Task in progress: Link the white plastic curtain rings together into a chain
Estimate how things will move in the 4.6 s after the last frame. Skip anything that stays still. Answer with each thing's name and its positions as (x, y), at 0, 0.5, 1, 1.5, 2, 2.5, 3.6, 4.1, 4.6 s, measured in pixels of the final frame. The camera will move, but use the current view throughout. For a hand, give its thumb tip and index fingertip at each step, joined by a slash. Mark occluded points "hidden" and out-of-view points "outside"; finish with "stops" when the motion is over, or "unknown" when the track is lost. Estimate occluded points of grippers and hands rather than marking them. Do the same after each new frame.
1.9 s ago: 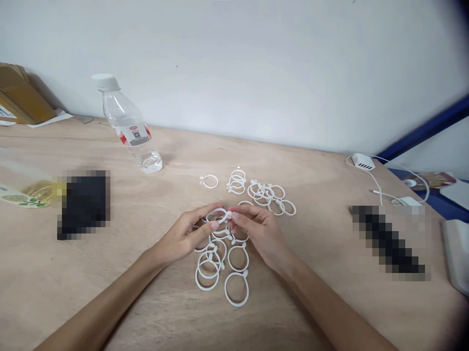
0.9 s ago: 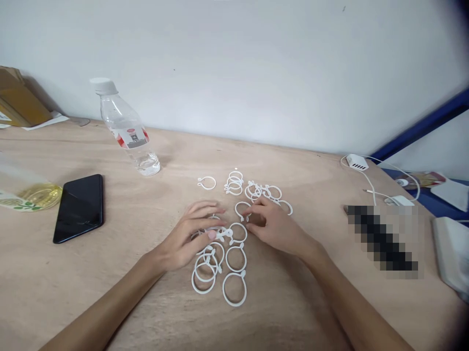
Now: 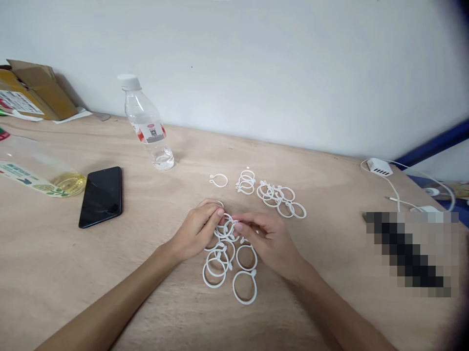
white plastic curtain ring: (220, 180) (220, 180) (220, 180) (220, 182) (217, 201) (214, 205) hidden hidden hidden
white plastic curtain ring: hidden hidden hidden hidden hidden hidden (234, 192) (225, 198) (233, 209)
left hand: (223, 210)/(227, 221) (233, 225)/(239, 215) (232, 227)/(237, 213) (224, 213)/(227, 209) (223, 207)/(224, 190) (223, 209)/(226, 199) (225, 215)/(233, 213) (216, 200)/(221, 191) (216, 201)/(221, 200)
right hand: (235, 225)/(230, 219) (238, 216)/(232, 217) (236, 218)/(232, 220) (223, 187)/(219, 189) (216, 206)/(219, 213) (226, 198)/(221, 204) (243, 201)/(239, 190) (232, 198)/(225, 200) (234, 201)/(227, 198)

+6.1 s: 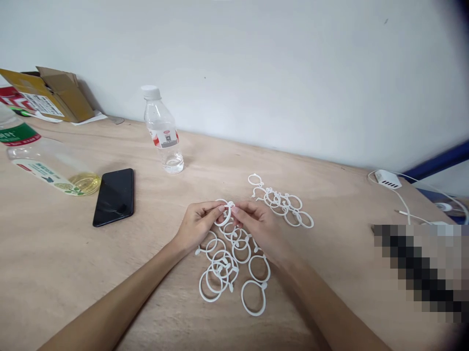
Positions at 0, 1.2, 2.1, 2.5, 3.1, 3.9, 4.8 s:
white plastic curtain ring: (260, 193) (263, 195) (232, 213) hidden hidden hidden hidden
white plastic curtain ring: hidden hidden (279, 197) (280, 197) (276, 194) (262, 186) (277, 192)
left hand: (227, 206)/(228, 217) (236, 228)/(242, 212) (231, 218)/(236, 209) (235, 233)/(243, 214) (235, 220)/(240, 212) (227, 208)/(231, 201) (227, 208)/(231, 202)
right hand: (231, 207)/(228, 210) (259, 202)/(257, 193) (238, 205)/(232, 213) (265, 201)/(270, 202) (274, 200)/(272, 204) (260, 197)/(258, 199) (277, 200)/(272, 203)

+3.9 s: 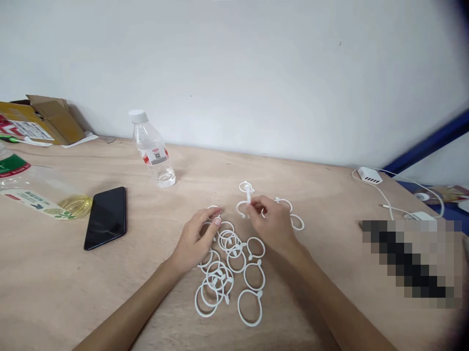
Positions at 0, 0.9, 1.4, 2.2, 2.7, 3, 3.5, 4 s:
white plastic curtain ring: (248, 194) (265, 199) (266, 199) (221, 222) (219, 225) (220, 229) (219, 233) hidden
left hand: (218, 219)/(222, 210) (218, 218)/(222, 212) (218, 218)/(223, 213) (221, 222)/(228, 222) (224, 228)/(226, 230) (227, 234)/(226, 222) (221, 229)/(224, 241) (228, 236)/(233, 222)
right hand: (249, 204)/(248, 207) (266, 205)/(262, 209) (269, 201)/(265, 200) (219, 237)/(210, 242) (226, 215)/(222, 224) (224, 219)/(224, 233) (222, 224)/(227, 243) (260, 204)/(256, 202)

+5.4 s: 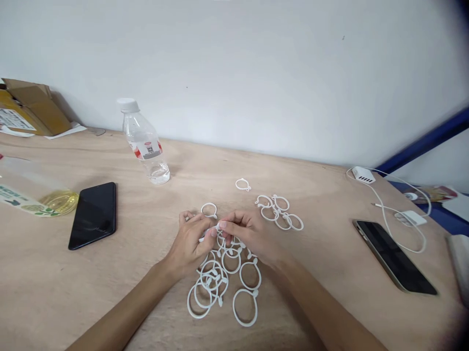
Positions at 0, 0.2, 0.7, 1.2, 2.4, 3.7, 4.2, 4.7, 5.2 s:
white plastic curtain ring: (243, 184) (243, 185) (215, 226) (211, 240) hidden hidden hidden hidden hidden
white plastic curtain ring: (264, 202) (264, 202) (264, 202) (264, 202) (222, 229) hidden hidden hidden hidden
white plastic curtain ring: (269, 213) (269, 213) (269, 213) (269, 213) hidden (234, 219) (210, 227) (210, 231) hidden
left hand: (216, 226)/(213, 240) (223, 234)/(225, 224) (215, 223)/(214, 204) (223, 239)/(219, 240) (225, 235)/(226, 220) (224, 234)/(223, 215) (215, 229)/(219, 232) (214, 230)/(216, 238) (222, 232)/(227, 214)
right hand: (218, 222)/(220, 231) (243, 193)/(243, 188) (226, 226)/(224, 229) (218, 229)/(222, 235) (232, 229)/(232, 226) (228, 208)/(228, 210) (219, 218)/(217, 219) (214, 225)/(212, 235) (274, 198)/(273, 198)

